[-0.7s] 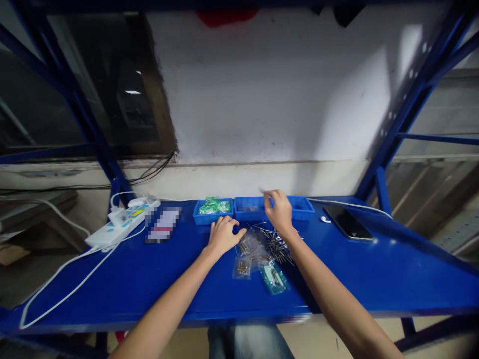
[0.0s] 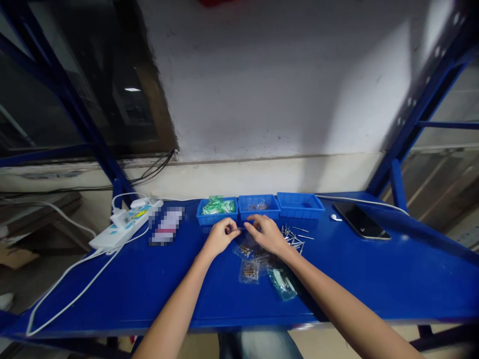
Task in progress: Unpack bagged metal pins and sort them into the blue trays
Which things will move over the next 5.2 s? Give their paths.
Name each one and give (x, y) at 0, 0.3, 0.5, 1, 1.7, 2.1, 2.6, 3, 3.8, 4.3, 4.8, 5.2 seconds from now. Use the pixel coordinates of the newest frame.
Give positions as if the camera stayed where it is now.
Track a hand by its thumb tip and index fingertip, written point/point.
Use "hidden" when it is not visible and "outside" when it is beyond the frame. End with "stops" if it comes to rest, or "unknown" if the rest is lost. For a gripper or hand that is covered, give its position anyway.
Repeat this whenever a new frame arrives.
small clear bag of pins: (243, 234) (241, 234) (242, 231) (240, 225) (242, 220) (240, 227) (239, 222) (305, 179) hidden hidden hidden hidden
small clear bag of pins: hidden hidden hidden hidden hidden hidden hidden hidden hidden (235, 237) (253, 216) (236, 227)
left hand: (239, 231)/(236, 231) (239, 230)/(242, 232) (235, 230)/(244, 232) (239, 220)/(242, 223) (234, 217)/(242, 220) (238, 224)/(237, 217) (233, 223)/(235, 224) (247, 233)/(245, 227) (233, 239)/(233, 234) (232, 232)/(235, 222) (234, 224)/(236, 225) (233, 216)/(239, 231)
right hand: (246, 224)/(246, 223) (243, 225)/(241, 221) (246, 224)/(243, 220) (248, 230)/(238, 228) (251, 221)/(247, 222) (248, 227)/(239, 228) (246, 219)/(243, 226) (303, 188)/(301, 184) (247, 225)/(245, 224) (242, 233)/(239, 228) (251, 218)/(252, 223) (245, 230)/(241, 231)

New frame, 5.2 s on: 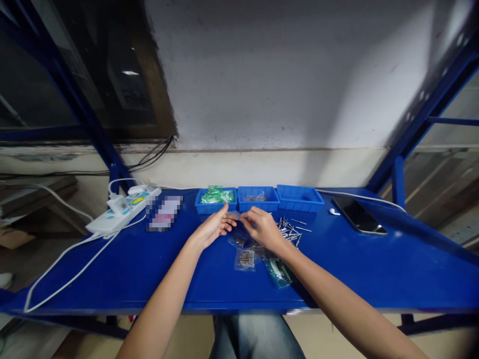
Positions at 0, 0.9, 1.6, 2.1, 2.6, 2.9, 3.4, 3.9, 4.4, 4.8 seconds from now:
small clear bag of pins: (234, 216) (238, 211) (245, 207) (238, 211) (305, 177) hidden hidden hidden hidden hidden
small clear bag of pins: (238, 240) (238, 240) (238, 240) (238, 240) (238, 240) (238, 240) (238, 240) (238, 240) (238, 240) (228, 211)
left hand: (231, 205)/(237, 220) (227, 202)/(239, 217) (241, 214)/(243, 213) (234, 210)/(237, 210) (248, 233)/(248, 222) (241, 223)/(245, 222) (234, 223)/(235, 219) (230, 220)/(233, 215) (230, 231)/(230, 231) (229, 212)/(230, 216)
right hand: (243, 220)/(239, 221) (247, 214)/(240, 213) (247, 208)/(244, 212) (247, 211)/(241, 216) (296, 184)/(295, 177) (264, 199)/(270, 186) (240, 225)/(238, 218) (238, 227)/(237, 221) (237, 234)/(237, 225) (238, 218)/(241, 209)

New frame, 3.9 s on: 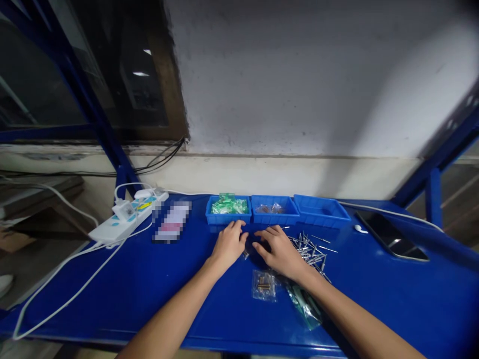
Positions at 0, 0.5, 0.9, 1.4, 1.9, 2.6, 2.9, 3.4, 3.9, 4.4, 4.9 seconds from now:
small clear bag of pins: (253, 259) (253, 259) (255, 235) (265, 227) (259, 227) (260, 228) (265, 232) (258, 229) (272, 217) (279, 212) hidden
left hand: (245, 234)/(248, 228) (246, 246)/(244, 246) (246, 226)/(247, 231) (259, 234)/(260, 240) (253, 227)/(255, 230) (253, 227)/(257, 230) (257, 233)/(264, 227) (254, 223)/(259, 230) (262, 238)/(268, 227) (263, 247)/(259, 246) (254, 237)/(253, 237)
right hand: (256, 243)/(254, 235) (254, 251)/(253, 240) (257, 234)/(259, 222) (267, 227)/(271, 217) (262, 233)/(258, 231) (265, 235)/(257, 231) (268, 223)/(267, 234) (267, 238)/(258, 237) (277, 219)/(274, 224) (280, 217)/(277, 213) (261, 231)/(258, 235)

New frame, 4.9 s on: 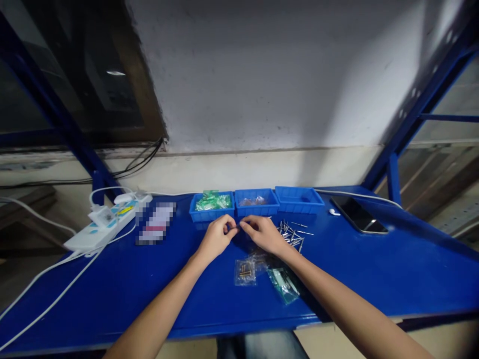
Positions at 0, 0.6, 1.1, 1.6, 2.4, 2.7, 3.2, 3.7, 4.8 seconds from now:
small clear bag of pins: (239, 228) (237, 221) (244, 225) (240, 222) (257, 202) hidden hidden hidden hidden
small clear bag of pins: hidden hidden hidden hidden hidden hidden (244, 230) (237, 220) (238, 220)
left hand: (235, 229)/(234, 229) (234, 215)/(239, 226) (240, 226)/(242, 225) (236, 218)/(236, 218) (240, 238)/(247, 224) (245, 238)/(245, 232) (240, 227)/(242, 231) (234, 220)/(233, 210) (231, 220)/(234, 219)
right hand: (241, 222)/(240, 227) (248, 223)/(239, 221) (246, 213)/(242, 223) (247, 224)/(242, 210) (259, 207)/(257, 198) (254, 214)/(252, 209) (250, 226)/(245, 222) (243, 226)/(242, 216) (247, 221)/(244, 221)

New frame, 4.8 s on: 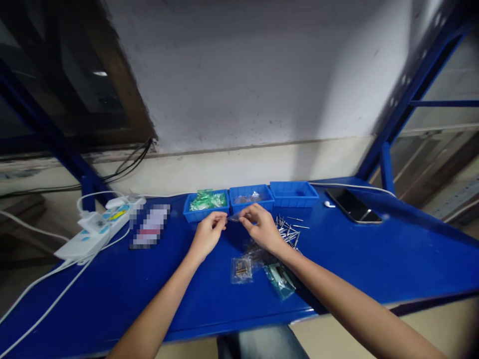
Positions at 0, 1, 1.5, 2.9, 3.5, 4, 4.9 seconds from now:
left hand: (225, 219)/(229, 217) (233, 224)/(230, 216) (230, 219)/(229, 220) (230, 223)/(229, 225) (229, 218)/(231, 222) (235, 227)/(237, 224) (232, 226)/(233, 223)

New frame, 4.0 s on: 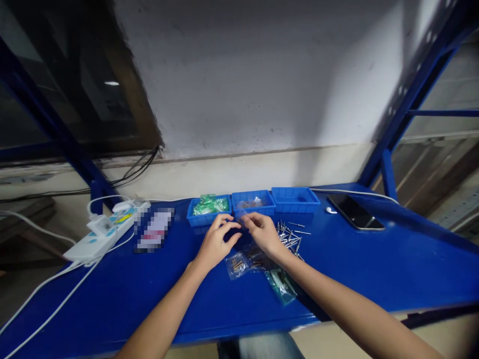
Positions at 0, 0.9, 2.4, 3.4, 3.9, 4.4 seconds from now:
small clear bag of brass pins: (237, 265) (237, 265) (238, 238) (235, 222) (237, 220) (236, 228)
left hand: (238, 231)/(240, 228) (235, 230)/(237, 228) (234, 230)/(237, 229) (228, 221)/(230, 221) (237, 232)/(242, 227) (233, 226)/(230, 214)
right hand: (243, 218)/(239, 222) (241, 219)/(240, 224) (239, 230)/(239, 232) (242, 225)/(236, 219) (239, 220)/(237, 220) (243, 232)/(232, 221)

